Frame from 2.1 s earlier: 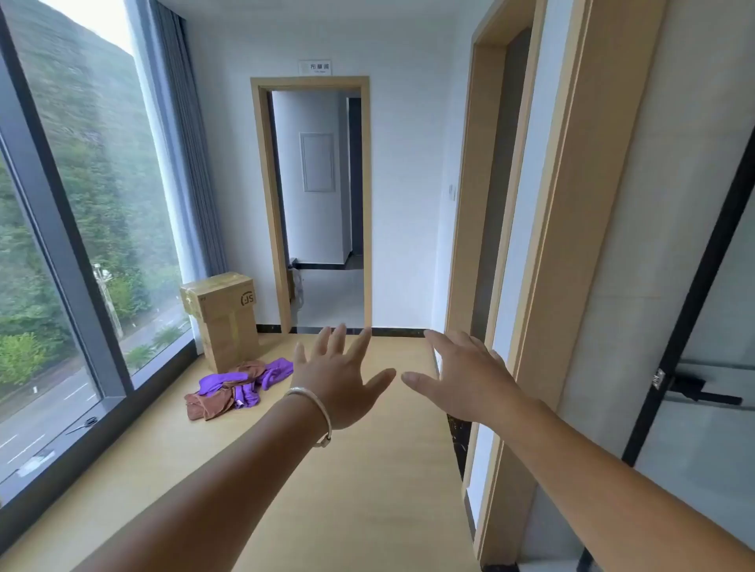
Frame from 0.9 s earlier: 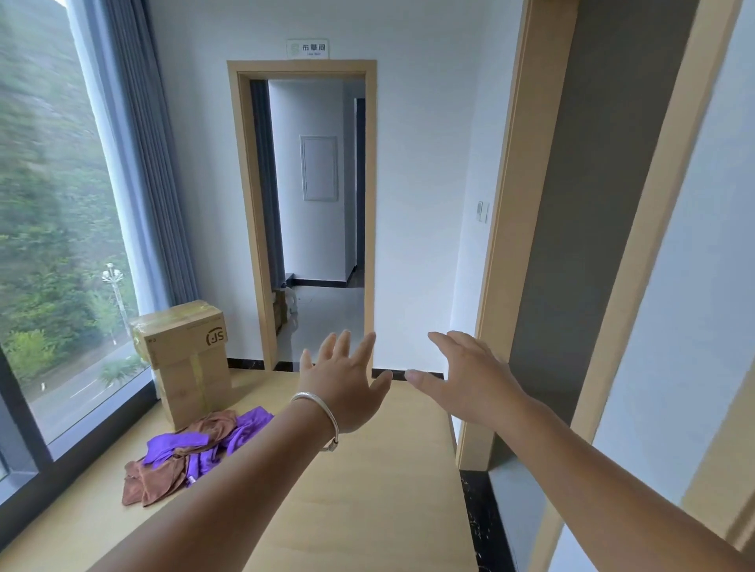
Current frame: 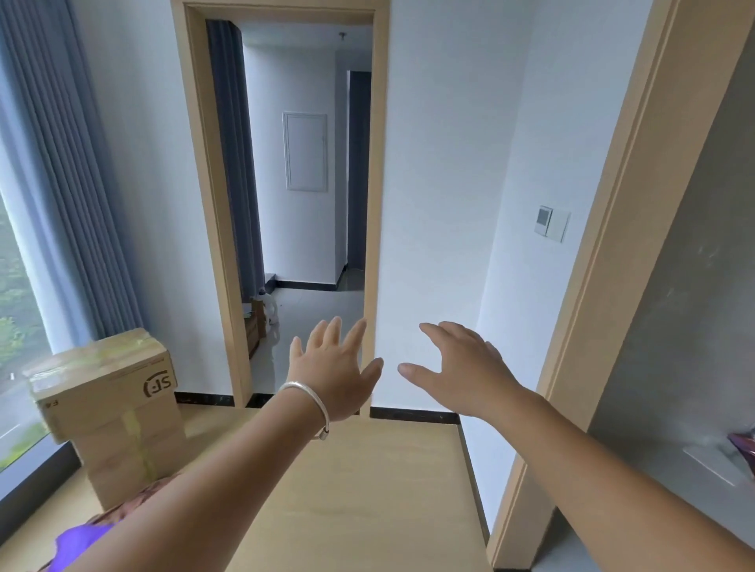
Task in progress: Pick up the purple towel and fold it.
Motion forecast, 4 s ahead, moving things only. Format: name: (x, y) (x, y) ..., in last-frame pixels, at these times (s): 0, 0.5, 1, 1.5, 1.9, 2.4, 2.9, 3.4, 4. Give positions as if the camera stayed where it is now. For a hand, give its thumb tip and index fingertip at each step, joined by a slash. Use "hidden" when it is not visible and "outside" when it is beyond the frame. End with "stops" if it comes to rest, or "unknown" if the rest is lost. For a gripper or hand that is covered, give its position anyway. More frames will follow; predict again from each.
left hand: (379, 355)/(364, 312) (406, 277)/(393, 255) (409, 250)/(399, 235) (380, 220)/(371, 209) (321, 226)/(309, 216) (257, 256)/(234, 250) (192, 329)/(166, 333) (157, 422)/(132, 437) (150, 520)/(135, 525)
right hand: (402, 361)/(421, 320) (420, 274)/(429, 255) (420, 248)/(426, 235) (384, 219)/(387, 208) (330, 222)/(326, 212) (270, 245)/(255, 236) (212, 310)/(193, 306) (170, 398)/(153, 398) (155, 502)/(135, 503)

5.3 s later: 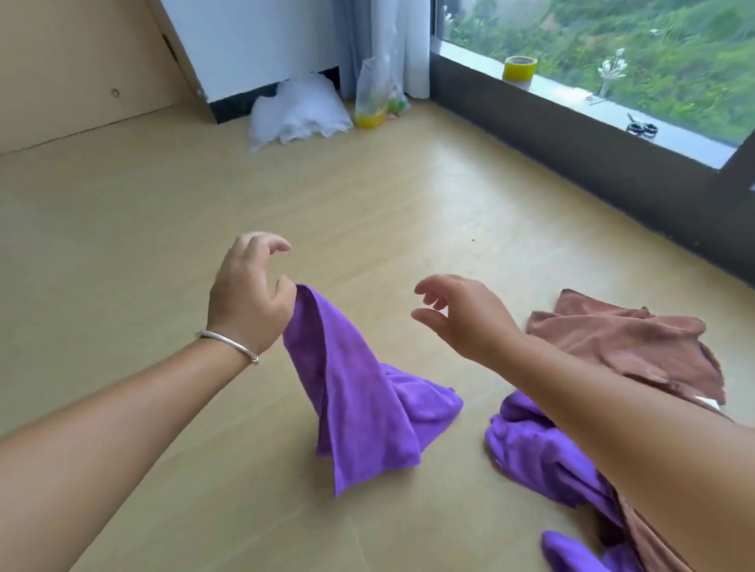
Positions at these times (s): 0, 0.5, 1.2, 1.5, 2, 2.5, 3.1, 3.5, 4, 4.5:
purple towel: (366, 401) (343, 419) (330, 411) (319, 419) (102, 208) outside outside outside (325, 564) (327, 543)
left hand: (278, 279)/(285, 250) (330, 544)/(322, 508) (263, 451)/(271, 450) (164, 375)/(167, 379) outside unknown
right hand: (413, 310)/(414, 291) (431, 422)/(415, 414) (435, 428)/(429, 431) (410, 345)/(388, 334) outside unknown

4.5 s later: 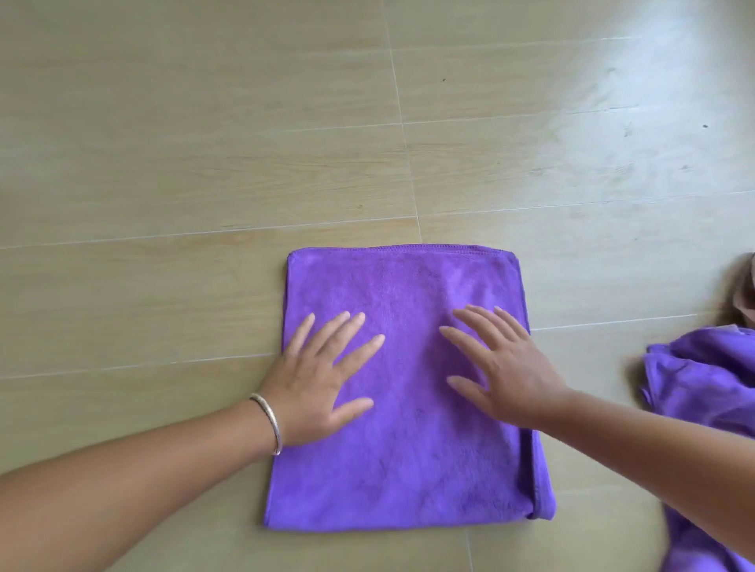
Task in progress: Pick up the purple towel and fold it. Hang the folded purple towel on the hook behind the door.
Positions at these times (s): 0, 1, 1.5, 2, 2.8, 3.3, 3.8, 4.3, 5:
purple towel: (407, 387) (401, 296) (401, 249) hidden hidden hidden hidden hidden hidden
left hand: (368, 399)/(375, 337) (292, 388)/(298, 370) (231, 322)/(250, 317) unknown
right hand: (451, 376)/(448, 329) (480, 411)/(466, 384) (516, 347)/(519, 352) unknown

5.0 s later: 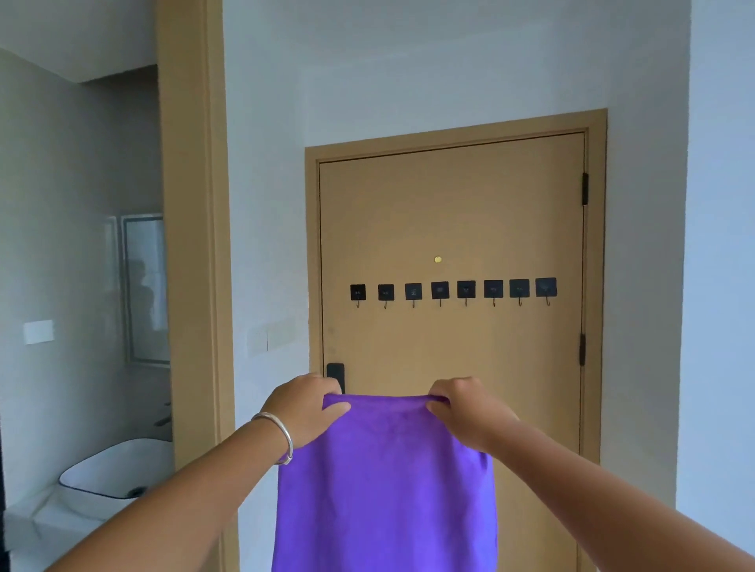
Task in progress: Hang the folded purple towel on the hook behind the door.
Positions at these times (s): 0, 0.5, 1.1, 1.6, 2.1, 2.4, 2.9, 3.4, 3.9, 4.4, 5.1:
purple towel: (387, 486) (402, 414) (337, 363) (340, 342) (352, 328) (351, 327) (347, 333) (350, 340) (349, 343) (348, 346) hidden
left hand: (347, 399)/(338, 406) (359, 360)/(360, 364) (329, 321)/(325, 328) (327, 308)/(329, 308) (334, 302)/(343, 301) (337, 300)/(349, 294) (343, 309)/(352, 305) (348, 324)/(352, 324) (351, 325)/(352, 331) (377, 316)/(379, 306) (473, 349)/(484, 330)
right hand: (433, 398)/(434, 408) (419, 356)/(419, 363) (367, 324)/(369, 328) (359, 309)/(361, 312) (367, 296)/(362, 300) (366, 295)/(362, 296) (368, 305)/(365, 304) (364, 319)/(363, 316) (353, 329)/(356, 324) (382, 319)/(384, 316) (476, 359)/(496, 349)

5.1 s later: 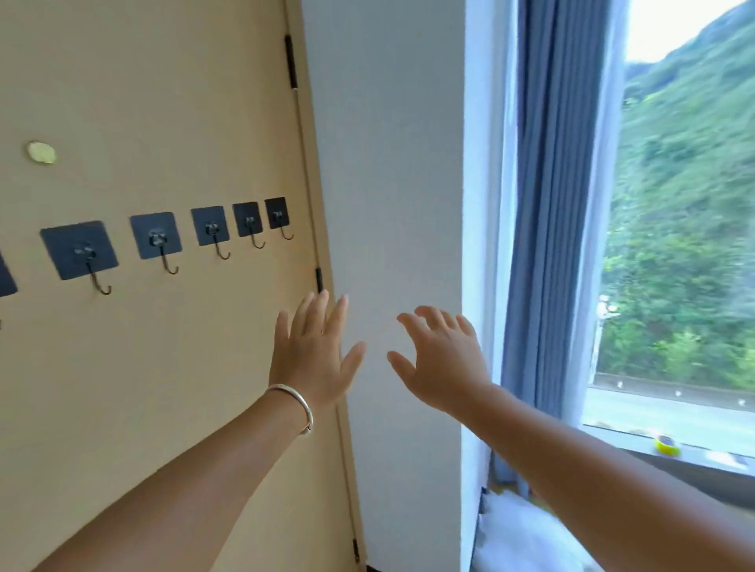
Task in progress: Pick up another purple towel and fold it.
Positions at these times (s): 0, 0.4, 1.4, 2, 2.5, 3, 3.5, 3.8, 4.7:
left hand: (360, 338)/(340, 296) (719, 370)/(687, 309) unknown
right hand: (390, 351)/(401, 317) outside unknown

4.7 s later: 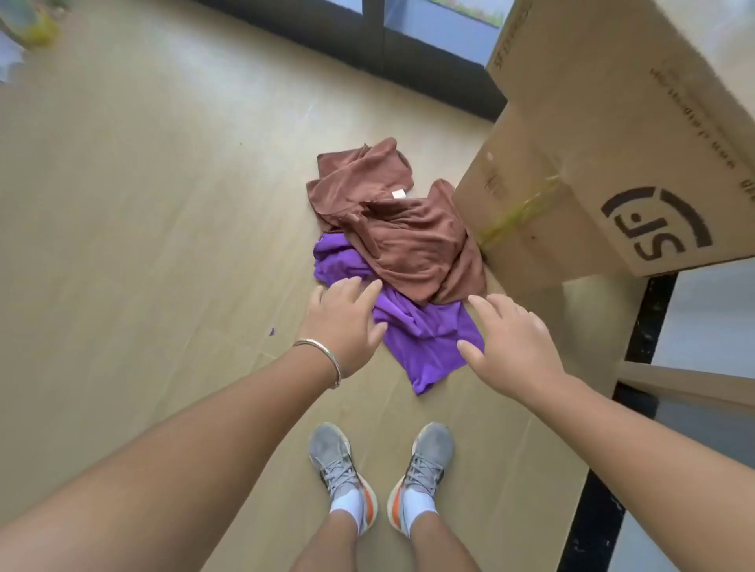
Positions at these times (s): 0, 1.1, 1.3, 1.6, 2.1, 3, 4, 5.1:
purple towel: (422, 336) (420, 355) (423, 352) (419, 353) (419, 329) (245, 224) (17, 317) (270, 360)
left hand: (383, 319)/(375, 276) (450, 324)/(450, 317) (436, 314)/(443, 313) (438, 320)/(432, 317) (418, 315)/(413, 321) (111, 317)/(112, 317) outside (282, 445)/(285, 439)
right hand: (460, 337)/(475, 291) (467, 341)/(475, 342) (462, 327)/(465, 321) (456, 308)/(445, 302) (413, 281)/(422, 284) (120, 100)/(131, 110) (93, 231)/(92, 229) (339, 351)/(347, 348)

